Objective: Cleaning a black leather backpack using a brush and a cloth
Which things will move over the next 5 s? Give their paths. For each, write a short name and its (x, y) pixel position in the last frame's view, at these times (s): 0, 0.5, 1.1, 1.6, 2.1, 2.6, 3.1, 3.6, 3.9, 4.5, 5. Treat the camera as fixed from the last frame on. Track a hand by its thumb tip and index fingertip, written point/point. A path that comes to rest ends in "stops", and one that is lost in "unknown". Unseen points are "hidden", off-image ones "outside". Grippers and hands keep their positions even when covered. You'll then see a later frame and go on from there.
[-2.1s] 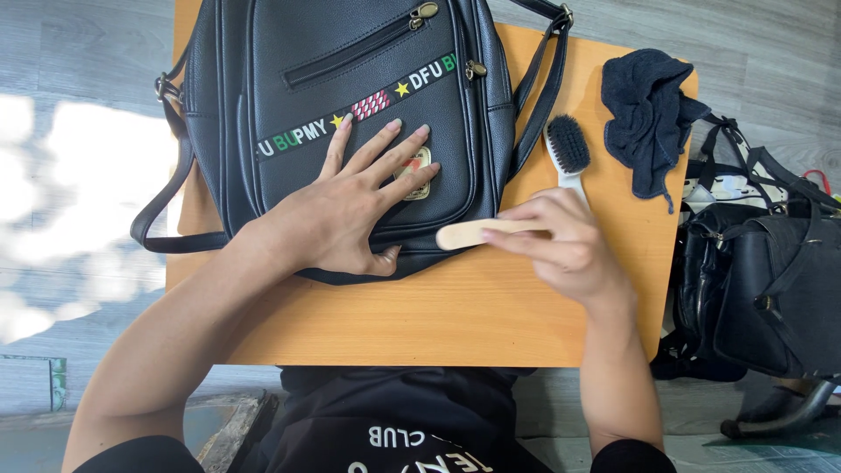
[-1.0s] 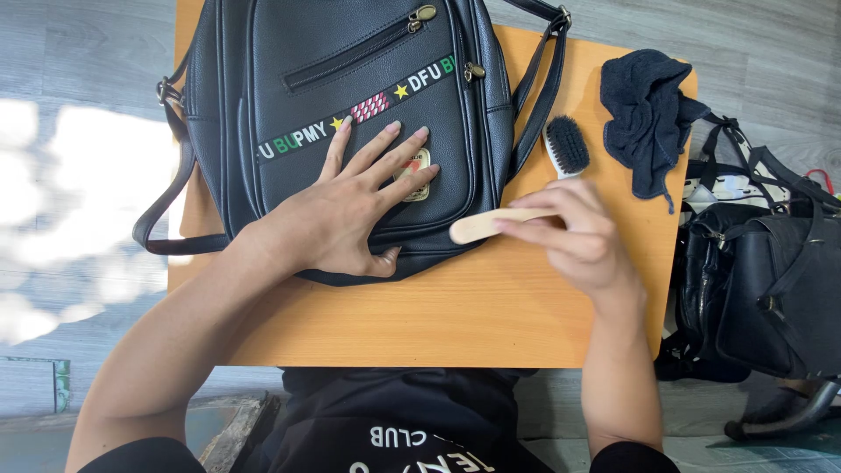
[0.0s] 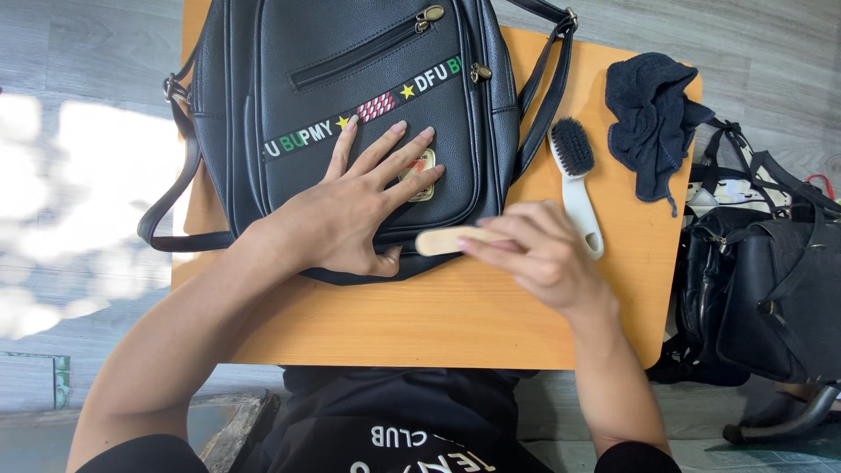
wooden brush: (470, 239) (461, 243) (493, 233) (504, 228) (458, 242) (439, 245) (447, 241) (471, 235) (450, 241) (482, 240) (440, 254)
left hand: (395, 268)/(440, 166) (395, 266)/(440, 168) (414, 241)/(434, 175) (415, 237)/(431, 173) (414, 233)/(431, 174) (407, 217)/(433, 180) stops
right hand: (484, 240)/(460, 235) (474, 241)/(449, 240) (520, 225)/(485, 232) (544, 219)/(497, 231) (475, 245)/(448, 241) (452, 253)/(427, 243) (465, 244)/(435, 240) (499, 231)/(462, 233) (477, 239)/(437, 238) (525, 232)/(468, 235) (481, 249)/(426, 250)

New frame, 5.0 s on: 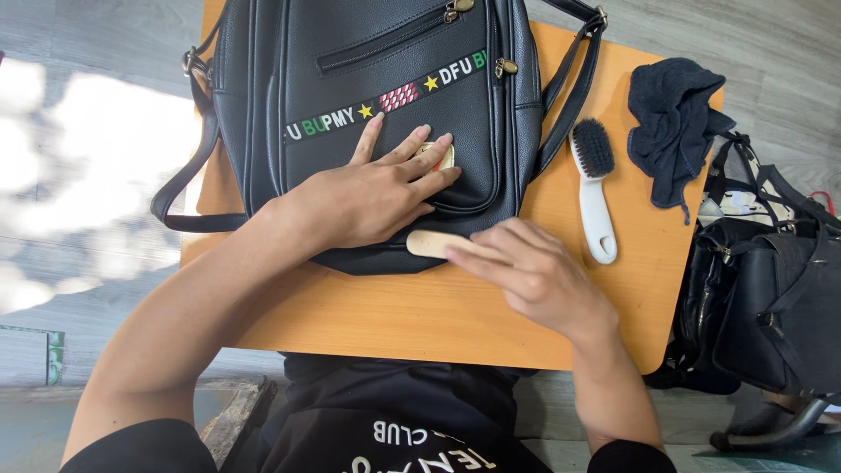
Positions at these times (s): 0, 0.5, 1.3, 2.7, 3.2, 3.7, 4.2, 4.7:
wooden brush: (460, 248) (471, 229) (471, 234) (475, 230) (467, 237) (510, 233) (477, 240) (486, 237)
right hand: (501, 246)/(447, 244) (511, 227)/(468, 220) (501, 235)/(472, 228) (518, 231)/(471, 223) (509, 238)/(466, 231) (546, 231)/(508, 222) (518, 238)/(475, 231) (527, 233)/(486, 227)

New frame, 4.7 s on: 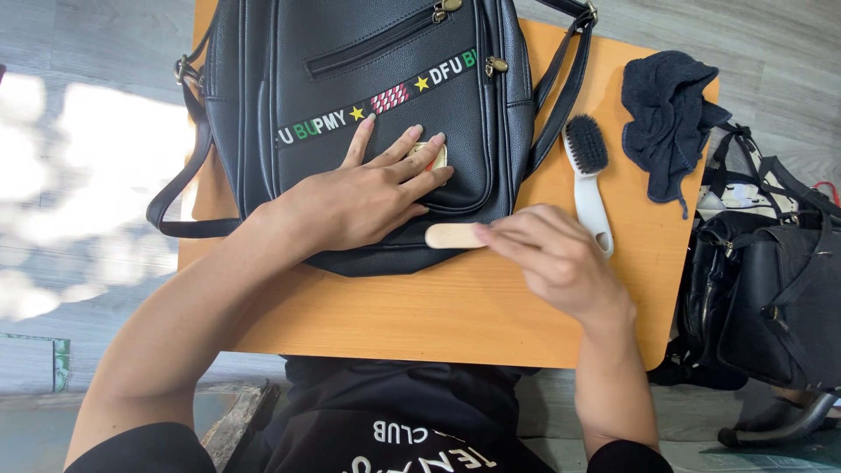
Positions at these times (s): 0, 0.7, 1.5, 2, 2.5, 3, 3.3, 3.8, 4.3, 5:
wooden brush: (478, 235) (486, 233) (662, 133) (640, 140) (627, 150) (619, 150) (615, 151) (616, 150) (619, 147) (629, 145)
right hand: (519, 231)/(478, 226) (521, 228)/(483, 223) (668, 155)/(676, 124) (645, 154)/(653, 128) (641, 158)/(644, 136) (626, 159)/(628, 141) (621, 162)/(620, 147) (620, 163)/(622, 145) (630, 158)/(633, 138) (639, 158)/(640, 140)

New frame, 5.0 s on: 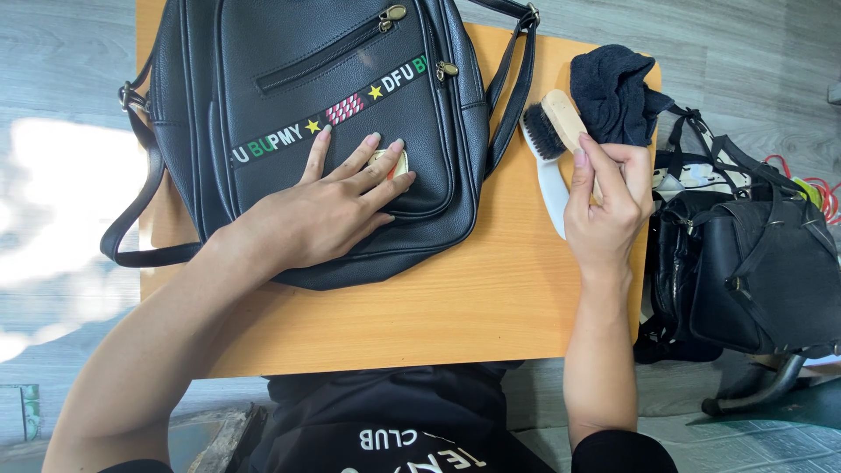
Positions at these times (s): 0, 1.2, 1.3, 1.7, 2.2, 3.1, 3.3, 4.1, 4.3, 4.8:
dark cloth: (615, 96) (615, 96) (615, 96) (615, 96) (615, 96) (771, 163) (714, 175) (403, 241) (372, 262) (432, 239)
right hand: (586, 151)/(584, 133) (570, 156)/(568, 136) (571, 156)/(567, 136) (575, 151)/(573, 134) (601, 154)/(607, 131) (816, 141)/(776, 123) unknown

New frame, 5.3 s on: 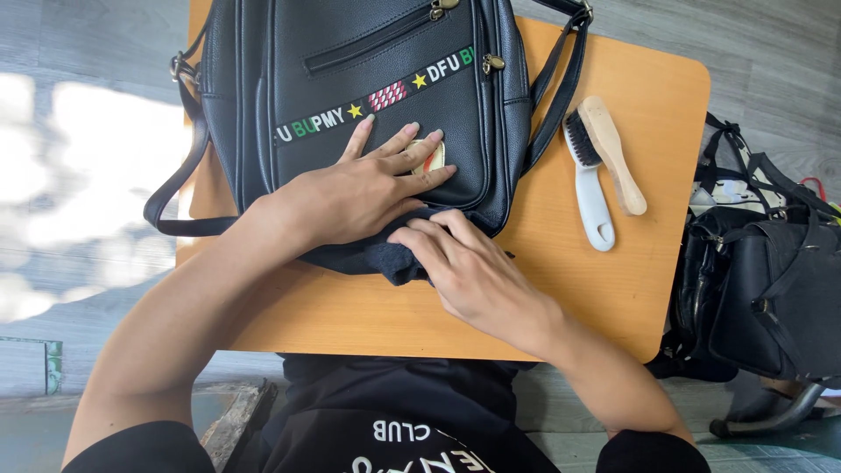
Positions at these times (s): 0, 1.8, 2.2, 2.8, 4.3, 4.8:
black leather backpack: (365, 105) (365, 105) (365, 105) (365, 105) (352, 113) (347, 113)
wooden brush: (614, 155) (614, 155) (614, 155) (614, 155) (661, 124) (628, 139)
dark cloth: (405, 251) (699, 270) (790, 144) (671, 107) stops
left hand: (414, 209)/(448, 171) (433, 226)/(448, 167) (440, 225)/(452, 159) (455, 223)/(460, 164) (425, 250)/(434, 209) (472, 223)/(419, 217)
right hand: (438, 260)/(396, 238) (756, 270)/(790, 217) outside (688, 90)/(733, 53) (671, 144)/(691, 90) (566, 178)/(626, 164)

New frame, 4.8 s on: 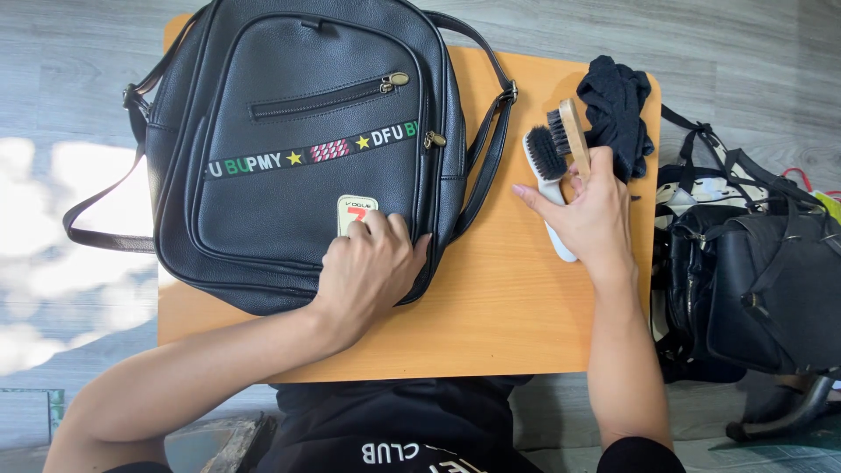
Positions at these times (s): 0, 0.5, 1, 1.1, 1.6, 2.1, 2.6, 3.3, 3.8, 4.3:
wooden brush: (578, 150) (584, 148) (563, 160) (540, 171) (524, 160) (455, 227) (474, 194) (471, 209) (447, 273) (460, 214)
left hand: (434, 242)/(382, 240) (424, 237)/(391, 245) (418, 211)/(388, 236) (416, 211)/(388, 236) (425, 248)/(386, 239) (403, 247)/(388, 246) (365, 222)/(351, 229) stops
right hand: (522, 192)/(578, 173) (537, 175)/(579, 171) (562, 177)/(559, 178) (539, 183)/(539, 173) (523, 177)/(530, 137) (462, 228)/(452, 210) (482, 205)/(474, 183) (484, 224)/(469, 202) (471, 255)/(440, 262) (485, 208)/(461, 207)

